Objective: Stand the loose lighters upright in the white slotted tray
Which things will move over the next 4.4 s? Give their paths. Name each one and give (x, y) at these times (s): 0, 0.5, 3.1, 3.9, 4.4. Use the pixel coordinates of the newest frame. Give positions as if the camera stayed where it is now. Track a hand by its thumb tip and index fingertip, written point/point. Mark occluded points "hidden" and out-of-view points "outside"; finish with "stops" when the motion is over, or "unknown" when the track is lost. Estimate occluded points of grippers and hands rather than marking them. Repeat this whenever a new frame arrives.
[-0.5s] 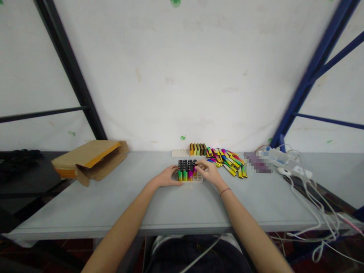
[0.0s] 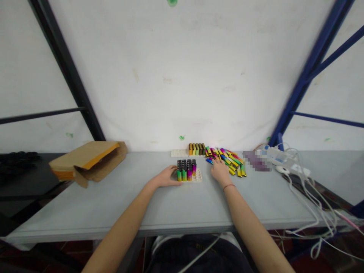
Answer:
blue and yellow lighter: (211, 162) (209, 166) hidden (195, 171) (194, 172)

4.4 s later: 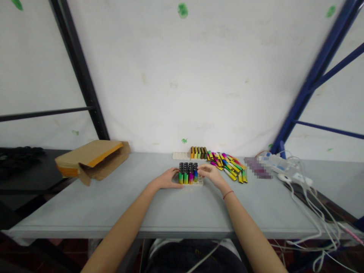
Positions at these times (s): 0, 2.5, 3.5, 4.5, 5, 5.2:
gray and yellow lighter: hidden (212, 168) (208, 168) (196, 176) stops
right hand: (198, 171)/(197, 170) (215, 163)/(213, 169) (206, 161)/(206, 166) (202, 168)/(201, 165) (235, 171)/(243, 169) (233, 172)/(241, 169)

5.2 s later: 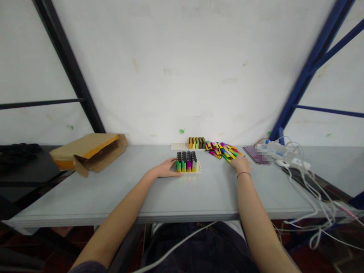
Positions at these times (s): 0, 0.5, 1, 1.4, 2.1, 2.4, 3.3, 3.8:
right hand: (231, 160)/(239, 157) (229, 160)/(231, 157) (221, 151)/(219, 152) (210, 147)/(208, 152) (211, 146)/(210, 155) (211, 148)/(207, 156) (214, 150)/(213, 157) unknown

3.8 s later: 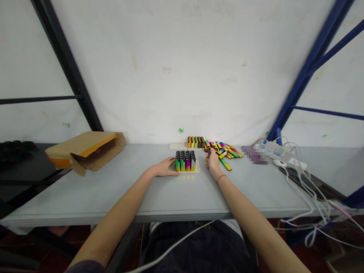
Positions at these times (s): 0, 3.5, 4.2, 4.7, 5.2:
green and yellow lighter: (226, 164) (219, 154) (208, 152) (199, 156) (197, 159)

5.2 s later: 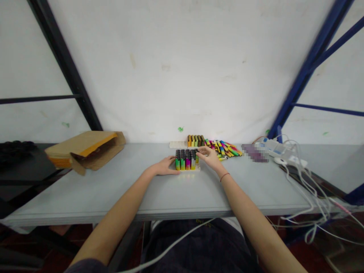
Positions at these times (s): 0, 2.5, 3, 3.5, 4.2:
silver and yellow lighter: (223, 159) (217, 152) (214, 152) (210, 151) (200, 157)
right hand: (198, 153)/(198, 150) (213, 143)/(209, 150) unknown

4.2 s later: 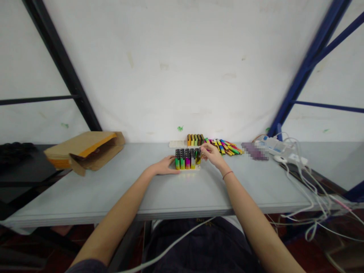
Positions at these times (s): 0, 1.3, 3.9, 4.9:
dark green and yellow lighter: hidden hidden (205, 153) (198, 158)
right hand: (201, 148)/(201, 149) (221, 158)/(222, 156) (203, 144)/(206, 150) (200, 157)/(201, 153)

